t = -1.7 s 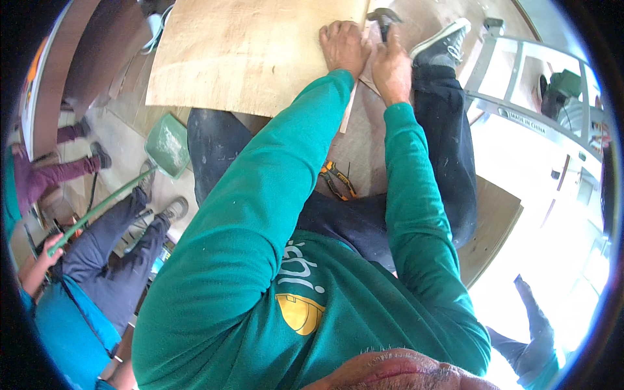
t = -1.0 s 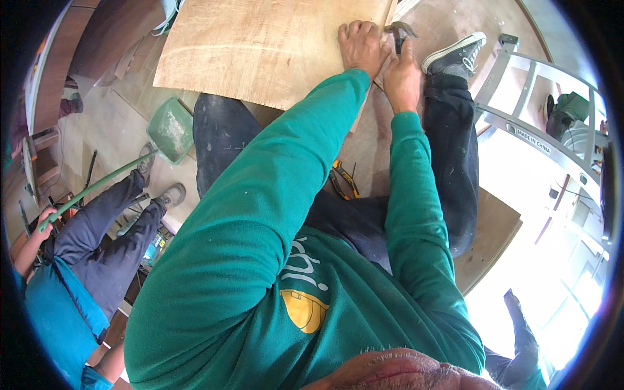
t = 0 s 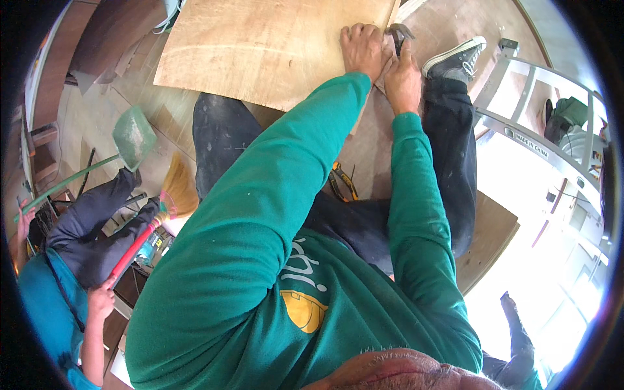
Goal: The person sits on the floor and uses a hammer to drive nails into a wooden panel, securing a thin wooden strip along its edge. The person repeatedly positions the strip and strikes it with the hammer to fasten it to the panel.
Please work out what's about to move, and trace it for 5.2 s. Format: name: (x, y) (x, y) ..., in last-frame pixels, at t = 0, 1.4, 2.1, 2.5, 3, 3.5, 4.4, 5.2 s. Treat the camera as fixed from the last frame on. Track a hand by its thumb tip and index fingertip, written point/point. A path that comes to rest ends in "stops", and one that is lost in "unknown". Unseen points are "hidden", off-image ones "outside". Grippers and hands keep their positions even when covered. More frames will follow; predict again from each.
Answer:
plywood panel with edge strip: (273, 47) (268, 47) (270, 46) (272, 44) (279, 32) (288, 24) (265, 23) (275, 16)
claw hammer: (400, 45) (398, 41) (398, 44) (407, 50) (414, 109) (415, 137) stops
left hand: (388, 47)/(380, 38) (387, 47)/(378, 39) (387, 48)/(379, 39) (388, 48)/(379, 39) (385, 48)/(378, 39) (339, 18)/(311, 0) (170, 30)/(163, 37) (168, 35)/(159, 39)
right hand: (397, 57)/(408, 42) (394, 56)/(405, 38) (391, 56)/(402, 39) (398, 63)/(412, 49) (398, 110)/(410, 116) (352, 102)/(356, 110) (358, 127)/(359, 125) (360, 122)/(359, 121)

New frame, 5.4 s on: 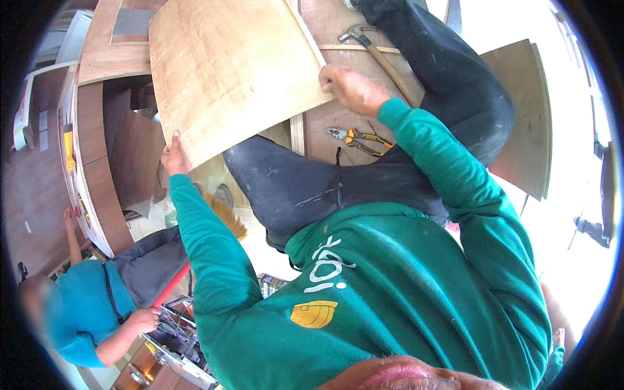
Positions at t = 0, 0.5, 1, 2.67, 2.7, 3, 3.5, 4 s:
plywood panel with edge strip: (232, 68) (237, 58) (222, 54) (203, 72) (205, 71) (200, 70) (203, 86) (219, 99)
left hand: (177, 132)/(175, 139) (182, 130)/(183, 135) (173, 126)/(170, 136) (152, 146)/(144, 161) (152, 147)/(144, 162) (143, 148)/(136, 162) (157, 171)/(150, 186) (189, 183)/(188, 193)
right hand: (330, 86)/(331, 86) (318, 94)/(318, 92) (314, 67)/(316, 66) (296, 90)/(299, 89) (296, 91)/(299, 89) (298, 100)/(301, 98) (315, 101)/(317, 99) (337, 99)/(339, 97)

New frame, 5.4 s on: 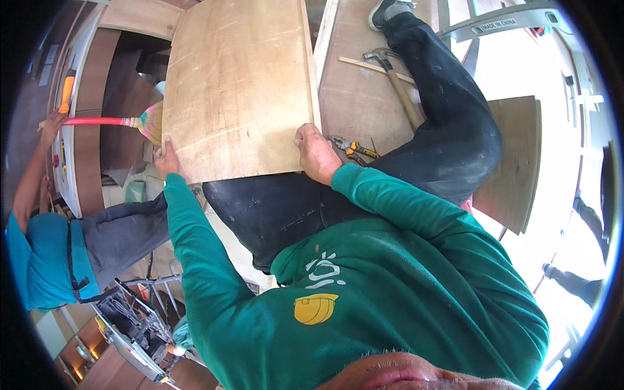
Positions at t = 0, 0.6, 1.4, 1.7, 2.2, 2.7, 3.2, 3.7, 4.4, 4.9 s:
plywood panel with edge strip: (241, 86) (233, 97) (235, 97) (236, 93) (241, 94) (242, 96) (238, 103) (238, 113) stops
claw hammer: (396, 82) (396, 82) (396, 82) (396, 82) (393, 71) (372, 63) (348, 104) (352, 94) (349, 103) (348, 98)
left hand: (168, 140)/(162, 151) (180, 134)/(167, 136) (317, 114)/(316, 108) (320, 117)/(317, 113) (310, 113)/(310, 106) (312, 112)/(310, 107) stops
right hand: (300, 143)/(300, 139) (307, 132)/(307, 130) (324, 108)/(328, 113) (323, 109)/(326, 113) (396, 85)/(401, 76) (371, 77)/(377, 65) (357, 113)/(351, 97) (361, 104)/(360, 90) (357, 111)/(353, 98) (356, 106)/(354, 92)

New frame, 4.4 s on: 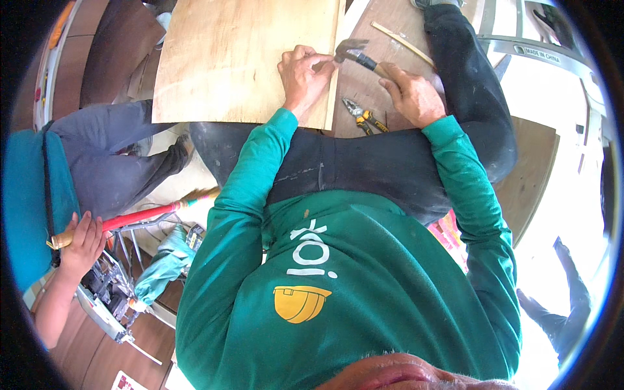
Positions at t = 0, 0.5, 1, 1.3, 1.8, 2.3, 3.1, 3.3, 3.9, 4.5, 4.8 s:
left hand: (335, 67)/(330, 62) (335, 67)/(331, 61) (337, 78)/(325, 72) (339, 79)/(327, 74) (335, 67)/(332, 59) (335, 65)/(333, 62) (337, 65)/(333, 62) (337, 65)/(333, 62) (337, 65)/(333, 62) (334, 70)/(325, 63) (343, 86)/(334, 78)
right hand: (384, 81)/(383, 67) (386, 76)/(386, 62) (386, 76)/(386, 62) (386, 77)/(387, 62) (388, 77)/(390, 62) (387, 79)/(388, 65) (386, 77)/(388, 64) (386, 78)/(387, 65) (384, 77)/(384, 63) (388, 71)/(391, 55) (385, 72)/(381, 47)

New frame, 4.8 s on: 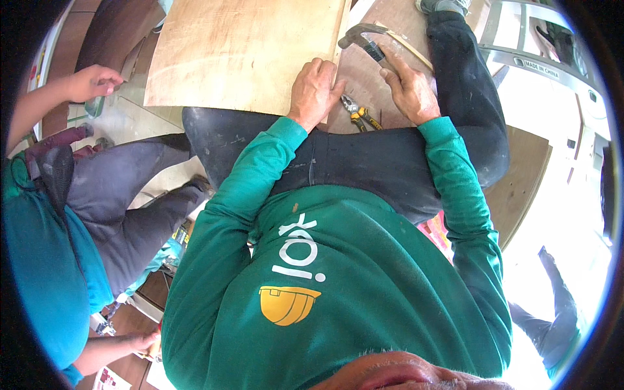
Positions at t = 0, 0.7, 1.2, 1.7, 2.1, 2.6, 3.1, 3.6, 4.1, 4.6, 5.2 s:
plywood panel with edge strip: (244, 51) (243, 51) (248, 42) (248, 42) (255, 30) (258, 30) (262, 24) (261, 26) (258, 35) (247, 54) (247, 55)
claw hammer: (384, 61) (381, 56) (401, 49) (402, 51) (406, 54) (407, 56) (413, 57) (414, 58) (395, 64) (381, 63) (380, 58)
left hand: (342, 81)/(333, 72) (338, 77)/(331, 79) (332, 34)/(333, 29) (335, 38)/(333, 36) (327, 45)/(324, 46) (328, 56)/(326, 52) (328, 53)/(326, 51) (330, 50)/(326, 48) (333, 58)/(330, 53) stops
right hand: (386, 70)/(384, 46) (385, 71)/(380, 41) (401, 61)/(403, 35) (402, 63)/(404, 38) (402, 65)/(405, 42) (398, 68)/(401, 41) (399, 66)/(402, 39) (399, 64)/(403, 38) (386, 75)/(384, 48) (379, 74)/(373, 48) (382, 72)/(374, 44)

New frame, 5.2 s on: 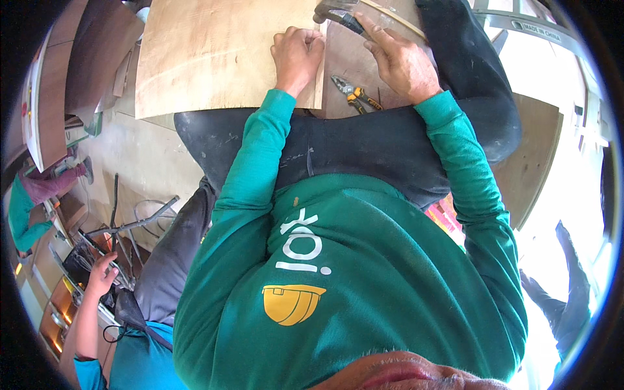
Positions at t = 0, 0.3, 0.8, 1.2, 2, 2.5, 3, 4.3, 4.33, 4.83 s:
plywood panel with edge strip: (229, 51) (228, 49) (231, 27) (236, 4) outside outside outside outside stops
claw hammer: (365, 32) (365, 33) (394, 22) (390, 37) (398, 47) (398, 47) (398, 47) (398, 47) (398, 47) (397, 38)
left hand: (321, 42)/(318, 40) (322, 42)/(317, 39) (317, 44)/(310, 40) (198, 62)/(185, 62) (130, 77)/(135, 88) (115, 46)/(122, 58) (146, 17)/(144, 33) (202, 14)/(204, 21) (199, 15)/(202, 21) (201, 10)/(202, 21)
right hand: (373, 47)/(359, 19) (373, 50)/(362, 21) (391, 33)/(395, 14) (390, 38)/(399, 40) (313, 37)/(318, 41) (336, 32)/(335, 36) (354, 24)/(351, 31) (346, 49)/(363, 43) (355, 50)/(375, 43) (395, 49)/(403, 41)

